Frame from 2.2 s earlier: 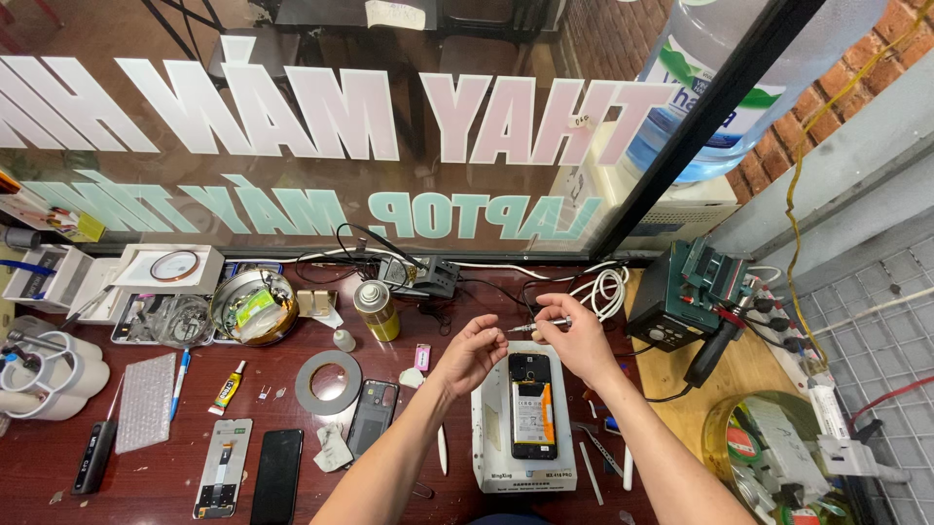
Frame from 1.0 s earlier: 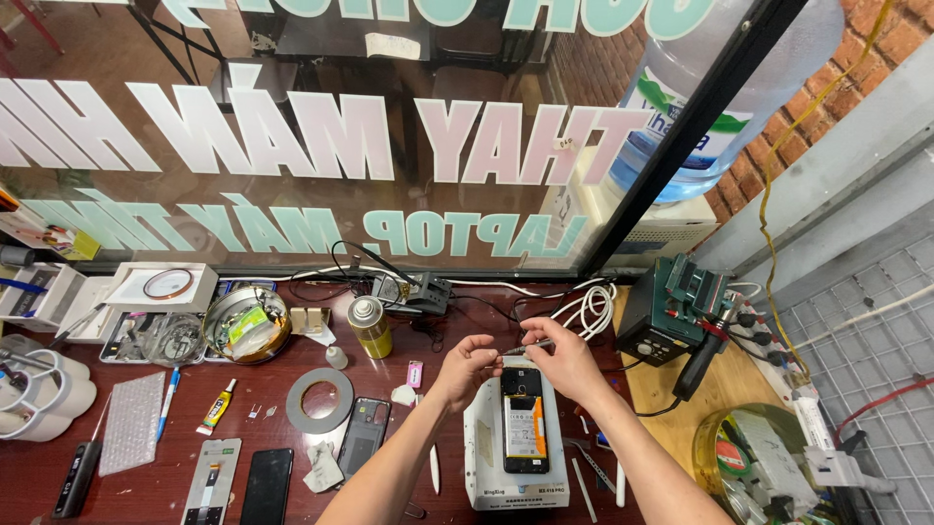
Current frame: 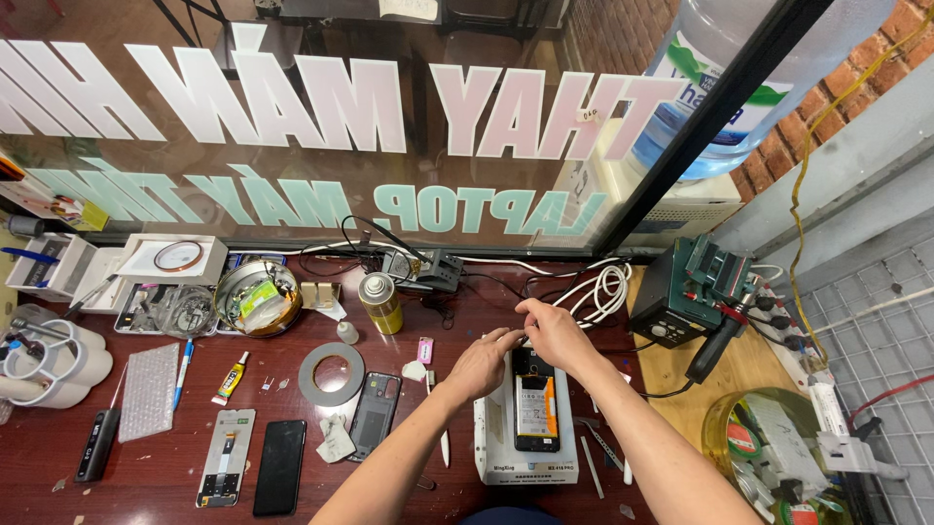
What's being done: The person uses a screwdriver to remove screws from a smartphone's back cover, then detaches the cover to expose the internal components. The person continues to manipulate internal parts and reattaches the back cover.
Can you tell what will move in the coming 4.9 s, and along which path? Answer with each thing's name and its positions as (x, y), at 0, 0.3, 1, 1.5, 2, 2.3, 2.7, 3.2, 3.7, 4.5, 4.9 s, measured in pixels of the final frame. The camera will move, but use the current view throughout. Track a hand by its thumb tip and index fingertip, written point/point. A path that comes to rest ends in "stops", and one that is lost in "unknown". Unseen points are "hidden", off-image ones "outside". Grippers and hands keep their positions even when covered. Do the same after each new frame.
left hand: (495, 359)/(522, 328) (497, 358)/(520, 330) (494, 363)/(516, 329) (491, 364)/(514, 329) (493, 364)/(516, 330) (491, 363)/(517, 331) (489, 362)/(511, 330) (488, 362)/(510, 330) (487, 364)/(513, 332) (464, 351)/(468, 347) (488, 356)/(491, 351)
right hand: (530, 325)/(520, 308) (530, 325)/(522, 310) (524, 334)/(520, 323) (525, 334)/(520, 323) (529, 334)/(525, 322) (528, 339)/(521, 326) (527, 335)/(524, 322) (527, 340)/(519, 328) (512, 334)/(518, 324) (524, 331)/(513, 321) (513, 328)/(511, 319)

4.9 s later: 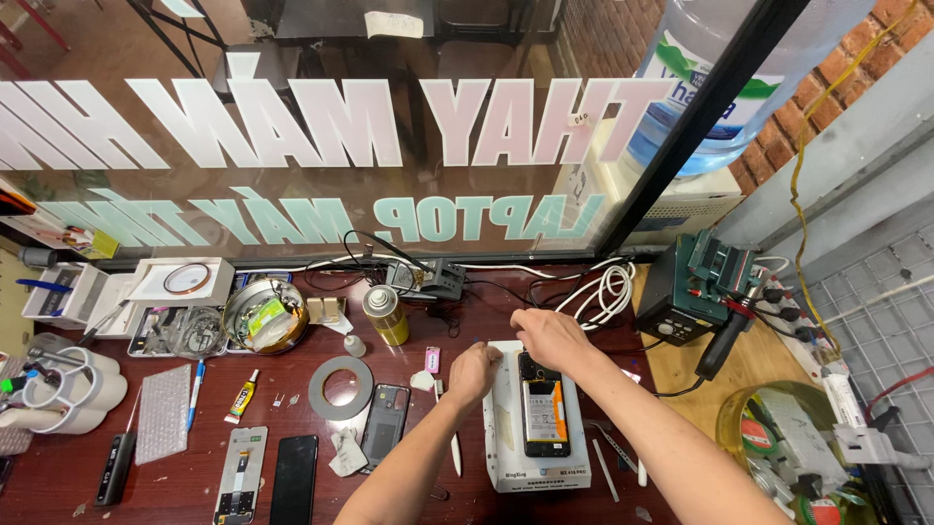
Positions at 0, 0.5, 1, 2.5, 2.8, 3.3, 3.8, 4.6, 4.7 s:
left hand: (496, 362)/(499, 356) (494, 366)/(497, 361) (491, 345)/(483, 340) (515, 356)/(539, 321) (521, 362)/(540, 320) (520, 365)/(539, 323) (505, 355)/(518, 316) (504, 368)/(507, 363) (503, 367)/(504, 363)
right hand: (519, 334)/(516, 324) (524, 339)/(513, 326) (527, 333)/(515, 317) (558, 333)/(547, 314) (554, 335)/(541, 318) (550, 334)/(536, 318) (544, 337)/(543, 325) stops

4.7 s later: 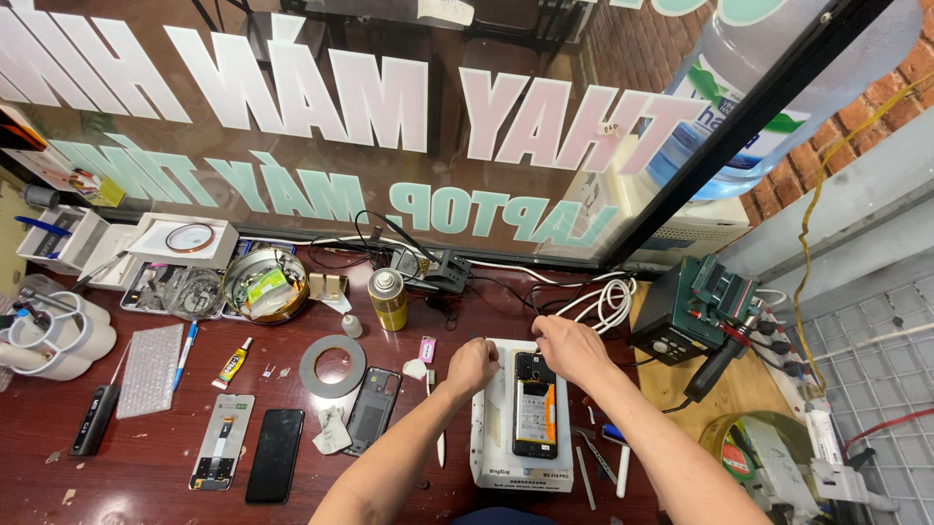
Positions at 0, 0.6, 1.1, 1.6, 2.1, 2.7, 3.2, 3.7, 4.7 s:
small silver precision screwdriver: hidden hidden hidden (575, 345) (561, 337) (564, 350) (567, 349) (557, 353) (548, 345)
left hand: (493, 363)/(494, 359) (490, 353)/(493, 346) (497, 361)/(504, 352) (497, 363)/(495, 359) (497, 336)/(497, 326) (508, 342)/(511, 334) (509, 342)/(513, 337) (513, 348)/(516, 341) (519, 364)/(546, 337)
right hand: (537, 339)/(536, 328) (537, 336)/(536, 323) (535, 337)/(528, 320) (583, 341)/(583, 327) (568, 334)/(568, 319) (567, 347)/(566, 328) (569, 347)/(566, 327) (563, 356)/(555, 330) (557, 340)/(549, 321)

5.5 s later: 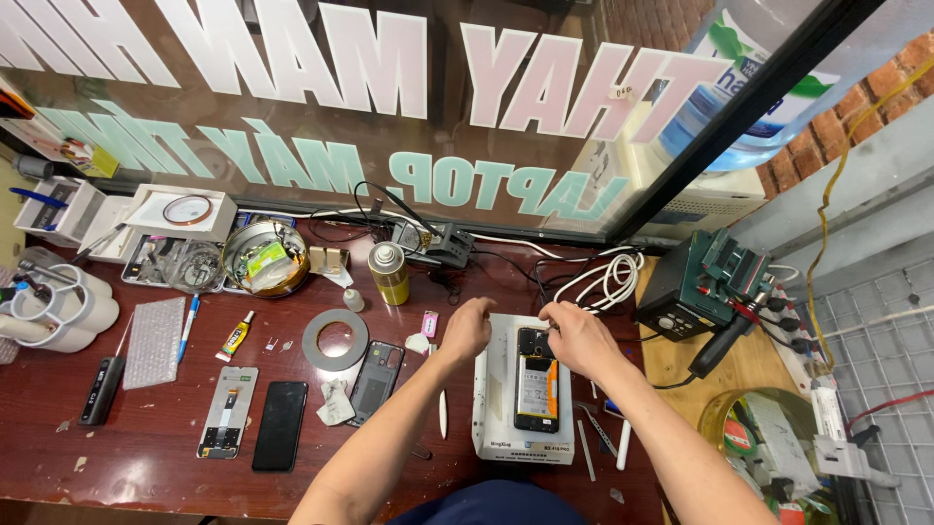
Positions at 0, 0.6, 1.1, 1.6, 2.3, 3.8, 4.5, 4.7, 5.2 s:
left hand: (485, 325)/(494, 305) (495, 341)/(494, 339) (492, 319)/(486, 316) (484, 316)/(483, 301) (511, 320)/(510, 311) (530, 337)/(558, 315) (498, 317)/(513, 288) (492, 333)/(504, 318) (499, 355)/(502, 351)
right hand: (550, 329)/(548, 319) (547, 327)/(538, 314) (544, 315)/(542, 309) (538, 317)/(540, 304) (560, 314)/(557, 300) (572, 317)/(566, 297) (554, 319)/(550, 301) (558, 319)/(545, 302) (553, 320)/(555, 308)

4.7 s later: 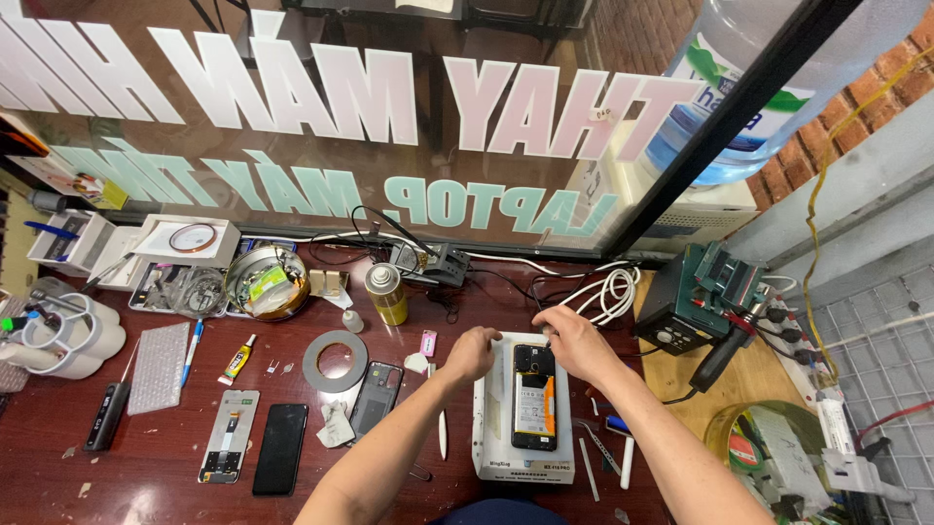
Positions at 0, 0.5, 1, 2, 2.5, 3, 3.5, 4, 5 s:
small silver precision screwdriver: hidden hidden hidden (572, 340) (574, 341) (563, 343) (558, 332) (554, 334) hidden
left hand: (489, 350)/(500, 335) (497, 373)/(499, 368) (492, 375)/(494, 376) (515, 335)/(524, 326) (518, 334)/(526, 324) (536, 341)/(541, 335) (529, 356)/(566, 325) (527, 350)/(553, 324) (492, 370)/(498, 366)
right hand: (550, 334)/(537, 318) (545, 335)/(548, 323) (548, 336)/(551, 329) (577, 330)/(573, 322) (579, 332)/(574, 324) (576, 344)/(570, 326) (573, 334)/(565, 319) (558, 330)/(566, 322) (552, 331)/(560, 328)

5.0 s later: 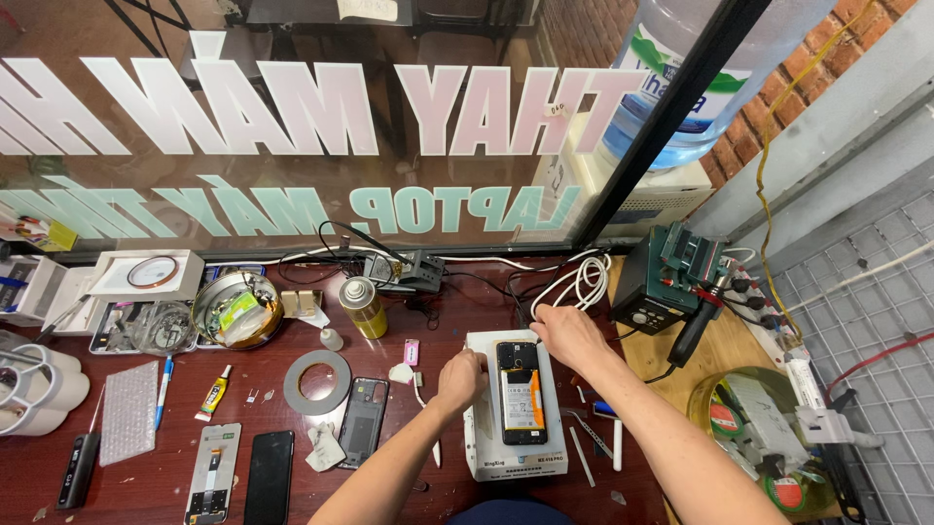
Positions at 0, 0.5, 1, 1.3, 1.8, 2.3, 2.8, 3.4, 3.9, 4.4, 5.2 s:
left hand: (481, 373)/(487, 368) (470, 371)/(467, 373) (479, 338)/(480, 325) (497, 333)/(494, 313) (499, 335)/(496, 313) (511, 342)/(510, 321) (517, 369)/(542, 341) (510, 374)/(534, 345) (467, 358)/(472, 346) (478, 363)/(480, 356) (477, 362)/(475, 357)
right hand: (536, 328)/(544, 324) (534, 325)/(537, 315) (542, 321)/(537, 306) (553, 319)/(549, 301) (554, 323)/(551, 303) (559, 337)/(546, 308) (553, 345)/(543, 326) (543, 350)/(532, 335) (539, 351)/(537, 339) (534, 351)/(539, 342) (530, 359)/(527, 336)

